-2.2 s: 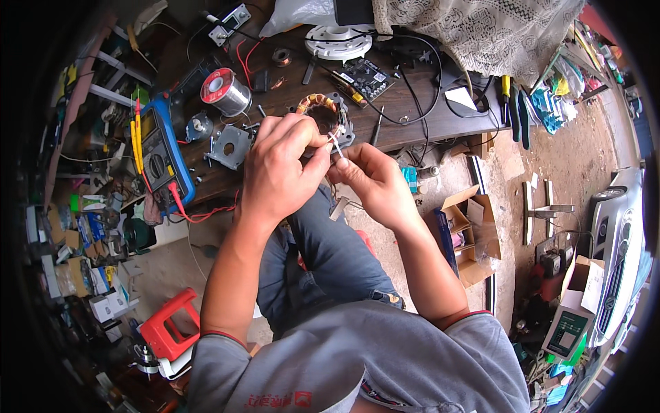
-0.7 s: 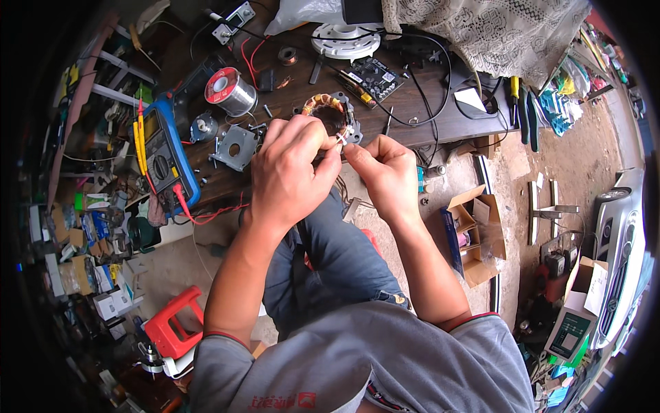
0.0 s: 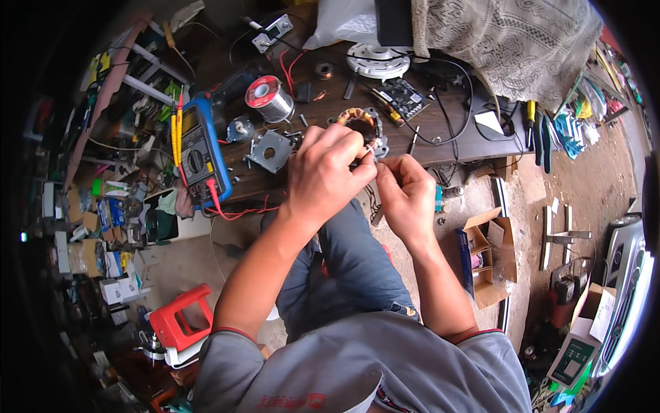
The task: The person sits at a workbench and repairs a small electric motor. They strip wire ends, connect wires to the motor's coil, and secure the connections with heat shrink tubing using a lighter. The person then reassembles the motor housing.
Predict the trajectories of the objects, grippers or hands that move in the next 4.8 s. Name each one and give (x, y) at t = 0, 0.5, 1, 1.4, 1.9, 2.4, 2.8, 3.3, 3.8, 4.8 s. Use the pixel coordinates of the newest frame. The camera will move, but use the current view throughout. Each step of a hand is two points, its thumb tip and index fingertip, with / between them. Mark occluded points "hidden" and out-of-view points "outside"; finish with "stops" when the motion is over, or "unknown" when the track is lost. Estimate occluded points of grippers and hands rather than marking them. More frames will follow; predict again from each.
orange-handled cutting pliers: hidden hidden hidden (427, 256) (427, 256) (424, 257) (426, 257) (476, 221) (459, 220) (468, 216)
long white cable tie: (372, 155) (372, 164) (386, 194) (386, 194) (386, 194) (386, 194) (386, 194) (386, 194) (385, 186) (369, 182)
left hand: (363, 157)/(353, 155) (360, 157)/(352, 152) (323, 196)/(315, 200) (302, 239)/(305, 229) (257, 261)/(255, 263) (220, 276)/(217, 282) (220, 276)/(218, 280) (293, 262)/(292, 256) (385, 177)/(381, 184) (373, 186)/(372, 196)
right hand: (378, 166)/(377, 172) (377, 172)/(374, 176) (423, 240)/(427, 228) (425, 290)/(425, 294) (411, 269)/(406, 275) (407, 263)/(405, 268) (411, 262)/(409, 266) (467, 229)/(461, 219) (467, 187)/(462, 190) (472, 227)/(457, 221)

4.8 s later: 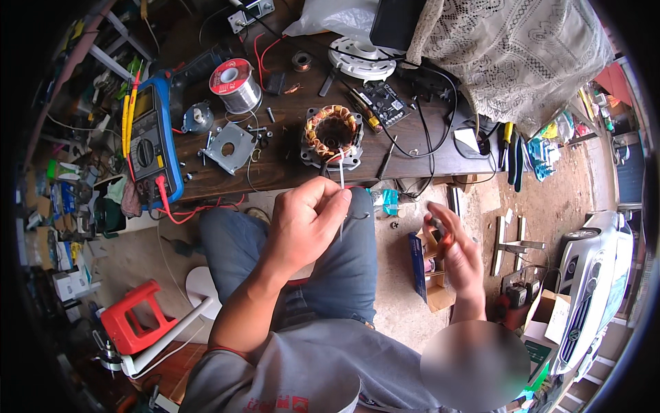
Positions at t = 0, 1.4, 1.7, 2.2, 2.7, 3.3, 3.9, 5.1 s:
orange-handled cutting pliers: (443, 235) (377, 181) (381, 183) (421, 192) (449, 140) stops
long white cable tie: (341, 191) (347, 183) (347, 185) (336, 212) (370, 266) hidden hidden hidden
left hand: (344, 196)/(342, 206) (349, 200)/(346, 209) (349, 199)/(343, 211) (333, 201)/(338, 203) (362, 265)/(368, 261) (359, 297)/(363, 282) (277, 168)/(287, 100) (306, 171)/(315, 102)
right hand: (444, 245)/(426, 236) (379, 194)/(389, 183) (379, 194)/(390, 187) (418, 197)/(417, 190) (423, 185)/(435, 173) (556, 264)/(566, 267) (373, 219)/(368, 216) (351, 174)/(365, 113)

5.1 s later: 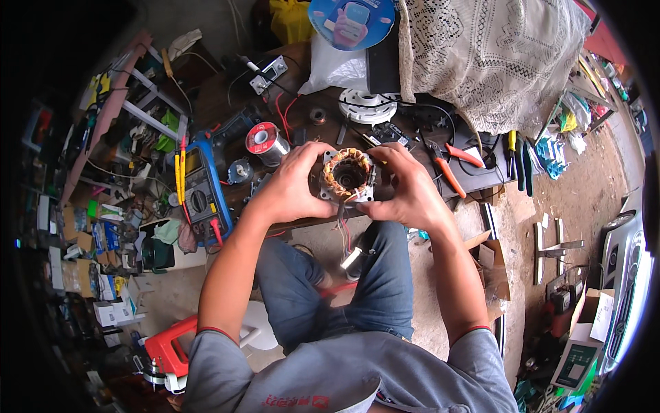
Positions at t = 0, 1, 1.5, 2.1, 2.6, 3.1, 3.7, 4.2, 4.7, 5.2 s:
motor stator with copper coils and lead wires: (348, 174) (457, 254) (383, 284) (330, 309) (322, 309) (329, 295) (329, 295) (292, 287) (295, 276) (302, 250)
grey metal motor end housing: hidden (313, 268) (312, 287) (320, 286) (316, 287) (315, 279) (313, 288) (297, 280) (298, 270) hidden
left hand: (332, 208)/(331, 151) (302, 299)/(304, 218) (282, 299)/(315, 245) (292, 290)/(325, 243) (296, 284)/(332, 247) (299, 276)/(330, 239) (294, 265)/(336, 240) (236, 280)/(292, 228) (241, 279)/(287, 227) (261, 249)/(303, 210)
right hand: (367, 207)/(372, 154) (452, 313)/(473, 198) (401, 301)/(397, 229) (366, 314)/(317, 266) (353, 316)/(309, 271) (356, 303)/(318, 252) (353, 301)/(310, 252) (382, 301)/(381, 286) (332, 313)/(343, 310) (333, 297)/(338, 277)

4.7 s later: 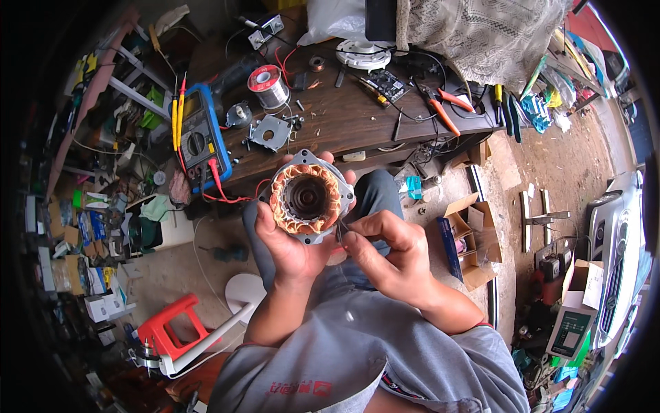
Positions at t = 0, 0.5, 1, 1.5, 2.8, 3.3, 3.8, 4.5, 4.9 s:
motor stator with copper coils and lead wires: (306, 197) (305, 176) (318, 177) (323, 175) (410, 209) (401, 220) (405, 225) (371, 239) (369, 235)
grey metal motor end housing: (307, 195) hidden hidden hidden (390, 197) (377, 209) (381, 213) (357, 217) (354, 212)
left hand: (247, 206)/(293, 155) (266, 179)/(308, 140) (280, 175)/(326, 138) (288, 170)/(335, 144) (353, 193)/(400, 169) (333, 207)/(387, 181) (345, 207)/(390, 182) (341, 220)/(363, 194) (338, 219)/(357, 191)
right hand: (345, 241)/(356, 237) (342, 229)/(348, 203) (364, 220)/(366, 213) (372, 215)/(371, 209) (394, 255)/(451, 192) (386, 248)/(431, 189) (391, 252)/(436, 191) (374, 263)/(392, 205) (374, 259)/(393, 204)

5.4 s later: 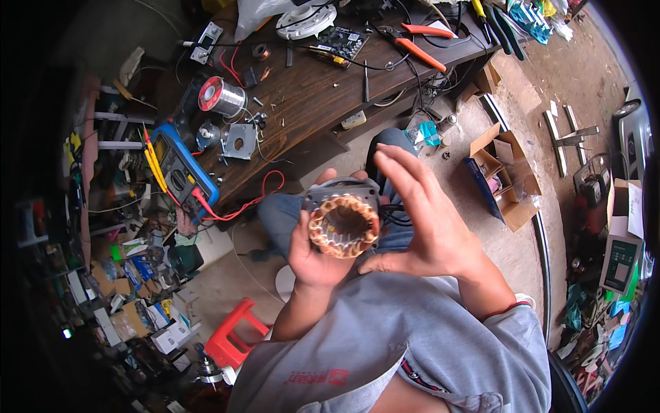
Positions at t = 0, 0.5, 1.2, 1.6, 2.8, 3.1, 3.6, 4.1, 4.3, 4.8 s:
motor stator with copper coils and lead wires: (343, 220) (324, 223) (332, 232) (322, 226) (317, 226) (318, 225) (307, 223) (310, 213) (315, 211) (333, 222)
grey metal motor end housing: (341, 196) (324, 205) (329, 217) (325, 217) (321, 217) (322, 217) (327, 205) (323, 206) (320, 207) (328, 215)
left hand: (299, 210)/(330, 168) (277, 225)/(300, 176) (280, 234)/(306, 187) (273, 227)/(304, 183) (274, 225)/(300, 182) (270, 225)/(301, 182) (268, 218)/(303, 177) (271, 206)/(305, 173) (272, 209)/(305, 173) (279, 217)/(307, 178)
right hand: (368, 269)/(381, 156) (370, 263)/(394, 196) (365, 255)/(350, 182) (365, 258)/(354, 177) (375, 226)/(380, 214) (372, 222)/(379, 211) (366, 211)/(366, 215) (386, 215)/(391, 188) (376, 240)/(379, 193) (359, 254)/(349, 177)

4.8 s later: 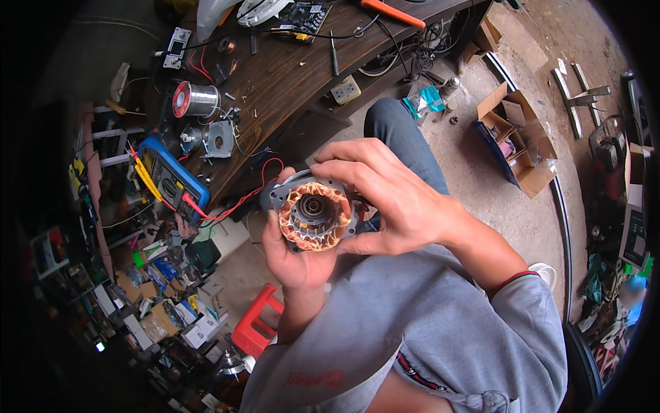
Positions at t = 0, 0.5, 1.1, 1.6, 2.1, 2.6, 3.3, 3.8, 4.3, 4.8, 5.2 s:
motor stator with copper coils and lead wires: (313, 215) (331, 210) (340, 214) (341, 215) (337, 213) (344, 207) (326, 204) (345, 207) (361, 232) (374, 223) (377, 223)
grey metal motor end housing: (311, 205) (323, 202) (311, 194) (310, 203) (308, 199) (315, 198) (323, 195) (339, 198) (340, 221) (348, 218) (351, 217)
left hand: (260, 214)/(286, 169) (280, 208)/(303, 166) (302, 200)/(319, 166) (281, 194)/(319, 165) (278, 193)/(315, 164) (281, 194)/(317, 160) (263, 198)/(298, 161) (297, 212)/(329, 164) (308, 236)/(342, 185) (322, 228)/(345, 190) (329, 218)/(352, 189)
right hand: (346, 246)/(319, 167) (355, 236)/(333, 166) (349, 229)/(321, 172) (351, 228)/(323, 175) (347, 229)/(322, 174) (355, 223)/(329, 167) (357, 252)/(378, 150) (352, 263)/(377, 183) (372, 283)/(376, 188) (365, 259)/(381, 187) (369, 252)/(381, 189)

